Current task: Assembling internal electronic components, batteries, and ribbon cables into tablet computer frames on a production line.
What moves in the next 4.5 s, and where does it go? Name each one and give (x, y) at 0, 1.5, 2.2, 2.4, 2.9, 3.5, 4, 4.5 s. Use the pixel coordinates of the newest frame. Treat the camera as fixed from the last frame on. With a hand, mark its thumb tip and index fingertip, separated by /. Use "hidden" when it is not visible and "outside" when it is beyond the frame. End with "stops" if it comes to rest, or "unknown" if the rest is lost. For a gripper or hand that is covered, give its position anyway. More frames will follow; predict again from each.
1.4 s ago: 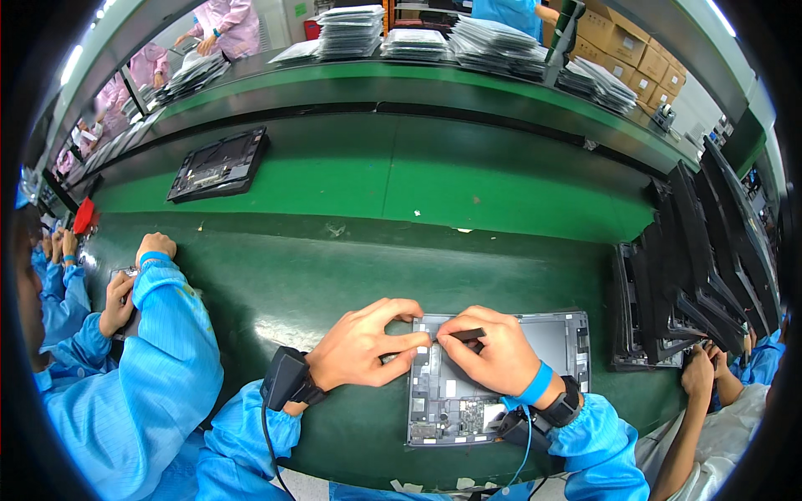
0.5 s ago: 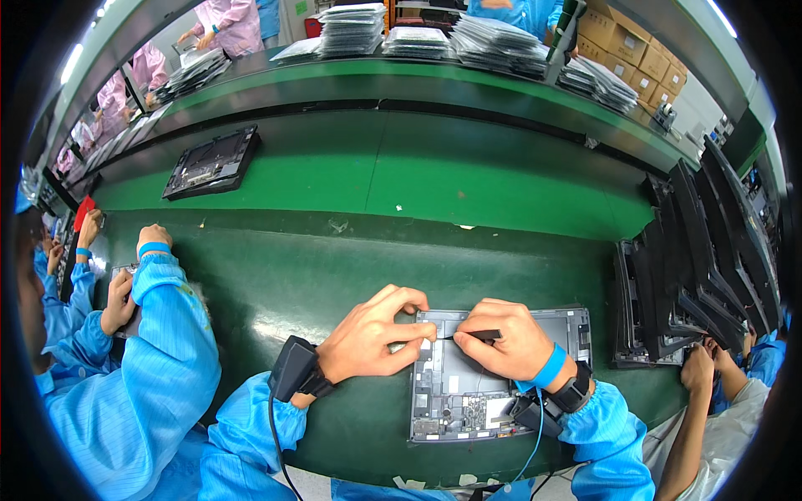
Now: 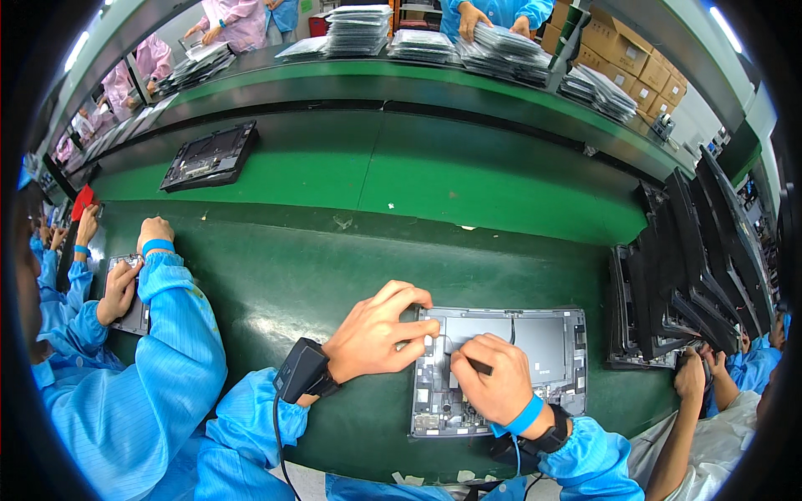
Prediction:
black pointed spudger tool: (476, 364) (480, 324) (478, 339) (483, 334) (480, 343) (479, 347) (471, 370) (474, 389)
left hand: (420, 339)/(433, 329) (434, 359)/(433, 338) (423, 357)/(439, 340) stops
right hand: (453, 361)/(462, 368) (463, 324)/(465, 324) (456, 338)/(463, 339) (459, 334)/(466, 337) (456, 338)/(466, 341) (457, 339)/(467, 346) (453, 354)/(467, 365) (454, 373)/(465, 384)

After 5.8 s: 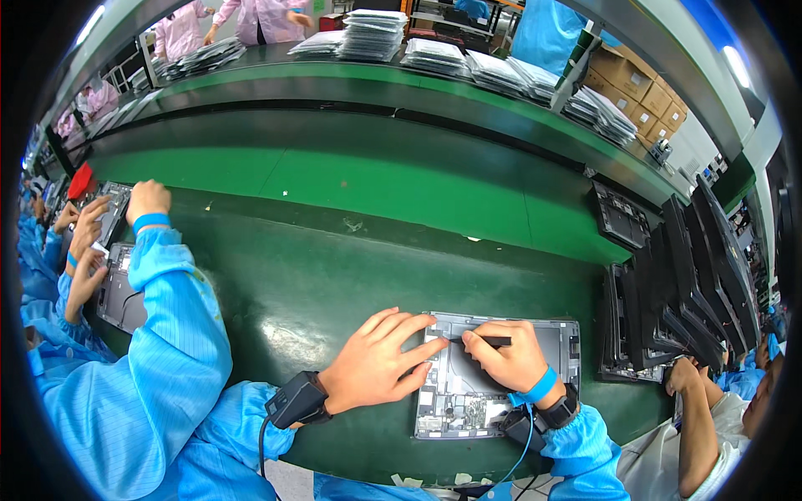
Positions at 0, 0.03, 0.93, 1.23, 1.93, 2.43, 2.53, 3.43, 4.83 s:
black pointed spudger tool: (486, 341) (486, 341) (476, 384) (477, 387) (481, 399) (488, 403) (484, 403) (475, 412) (503, 405)
left hand: (423, 367)/(445, 343) (423, 367)/(445, 343) (418, 362)/(442, 341) (430, 380)/(450, 354) (429, 396)/(449, 372) (428, 397)/(446, 379) (427, 395)/(447, 378) (423, 412)/(445, 392) (417, 407)/(434, 394)
right hand: (465, 339)/(468, 342) (464, 339)/(467, 344) (455, 375)/(470, 384) (455, 374)/(468, 384) (457, 393)/(467, 397) (461, 397)/(469, 403) (458, 395)/(468, 400) (452, 404)/(467, 409) (481, 400)/(489, 404)

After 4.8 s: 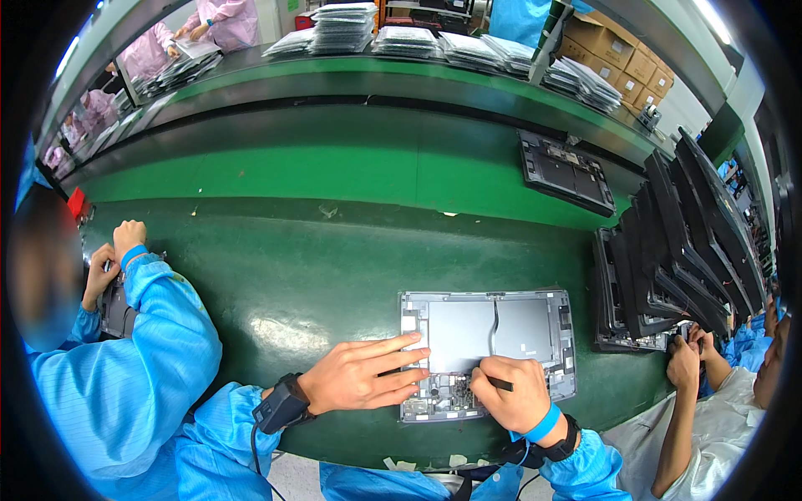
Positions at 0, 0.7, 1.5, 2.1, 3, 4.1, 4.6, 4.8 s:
gray tablet frame with circuit board: (486, 356) (492, 353) (312, 157) (260, 152) stops
gray tablet frame with circuit board: (565, 173) (565, 173) (565, 173) (539, 169) (493, 183) (500, 303) (491, 352) (490, 356)
black pointed spudger tool: (496, 382) (598, 367) (584, 367) hidden hidden (525, 310) (599, 344) (572, 352)
left hand: (408, 388)/(423, 374) (388, 378)/(383, 326) (242, 172)/(235, 158) (494, 127)/(484, 124) (426, 166)/(428, 172) unknown
right hand: (473, 378)/(482, 382) (586, 341)/(576, 312) (577, 342)/(552, 322) (565, 361)/(545, 346) (526, 326)/(514, 329) (517, 298)/(533, 295) (586, 318)/(578, 297) (542, 335)/(533, 324)

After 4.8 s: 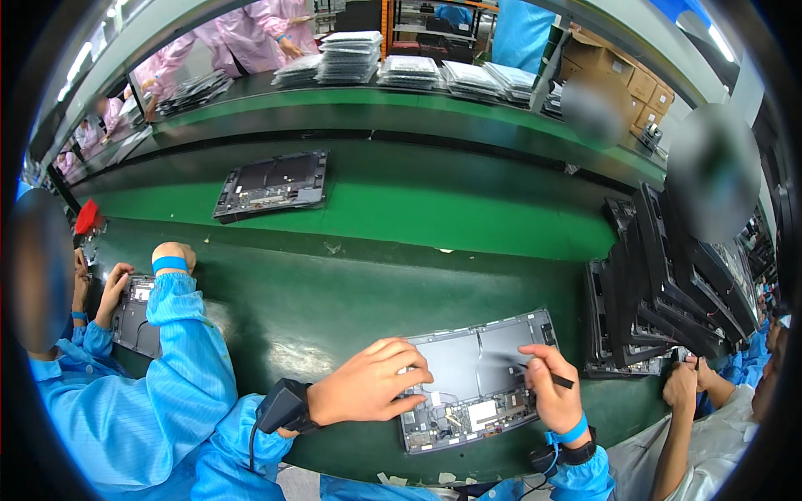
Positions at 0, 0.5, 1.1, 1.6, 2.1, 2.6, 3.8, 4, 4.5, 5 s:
black pointed spudger tool: (558, 380) (515, 394) (508, 399) (509, 402) (498, 411) (486, 426) (492, 402) stops
left hand: (420, 398)/(428, 382) (457, 370)/(452, 366) (447, 418)/(445, 405) (440, 415)/(440, 405) (439, 419)/(442, 408) (442, 416)/(443, 407) (403, 421)/(417, 394) (420, 434)/(436, 412) (431, 433)/(446, 408) (398, 427)/(415, 414)
right hand: (530, 364)/(522, 353) (490, 399)/(485, 390) (484, 402)/(481, 395) (484, 404)/(484, 395) (478, 416)/(477, 406) (470, 419)/(469, 408) (471, 403)/(472, 400) stops

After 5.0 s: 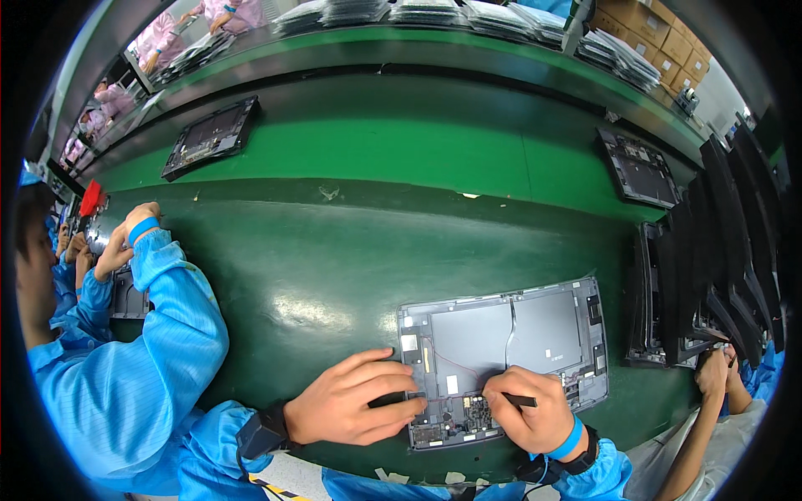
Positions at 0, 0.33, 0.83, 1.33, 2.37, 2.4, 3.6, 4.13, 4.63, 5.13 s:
black pointed spudger tool: (516, 400) (519, 397) (505, 393) (506, 397) (524, 393) (525, 393) (471, 362) (487, 333) (465, 328) (465, 346)
left hand: (402, 417)/(422, 404) (403, 411)/(427, 403) (408, 405)/(419, 399) (411, 411)/(418, 403) (412, 415)/(430, 404) (413, 409)/(431, 394) (408, 359)/(416, 338) (405, 352)/(423, 337) (400, 346)/(421, 336) (399, 346)/(421, 337)
right hand: (488, 399)/(488, 393) (493, 393)/(490, 393) (482, 395)/(476, 387) (482, 397)/(478, 393) (496, 394)/(494, 392) (496, 395)/(495, 391) (439, 361)/(436, 344) (452, 337)/(453, 330) (437, 333)/(437, 329) (440, 343)/(443, 340)

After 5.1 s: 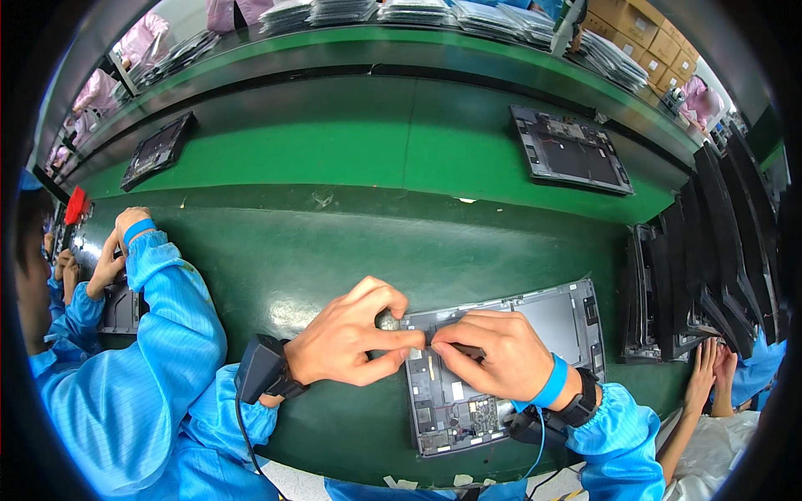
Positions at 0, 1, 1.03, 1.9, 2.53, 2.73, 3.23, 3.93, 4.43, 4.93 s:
black pointed spudger tool: (466, 351) (479, 366) (478, 367) (482, 419) (493, 414) (492, 416) (490, 415) (493, 425) (523, 414) (522, 414)
left hand: (399, 353)/(421, 343) (421, 368)/(429, 343) (421, 366)/(430, 341) (429, 377)/(444, 348) (430, 408)/(446, 382) (428, 407)/(445, 383) (429, 405)/(447, 382) (426, 415)/(447, 391) (426, 426)/(445, 398) (421, 421)/(446, 398)
right hand: (441, 349)/(444, 345) (449, 360)/(466, 363) (449, 361)/(466, 365) (456, 402)/(469, 406) (464, 406)/(473, 407) (463, 409)/(473, 409) (460, 404)/(472, 406) (464, 413)/(476, 413) (489, 409)/(496, 409) (493, 407)/(503, 407)

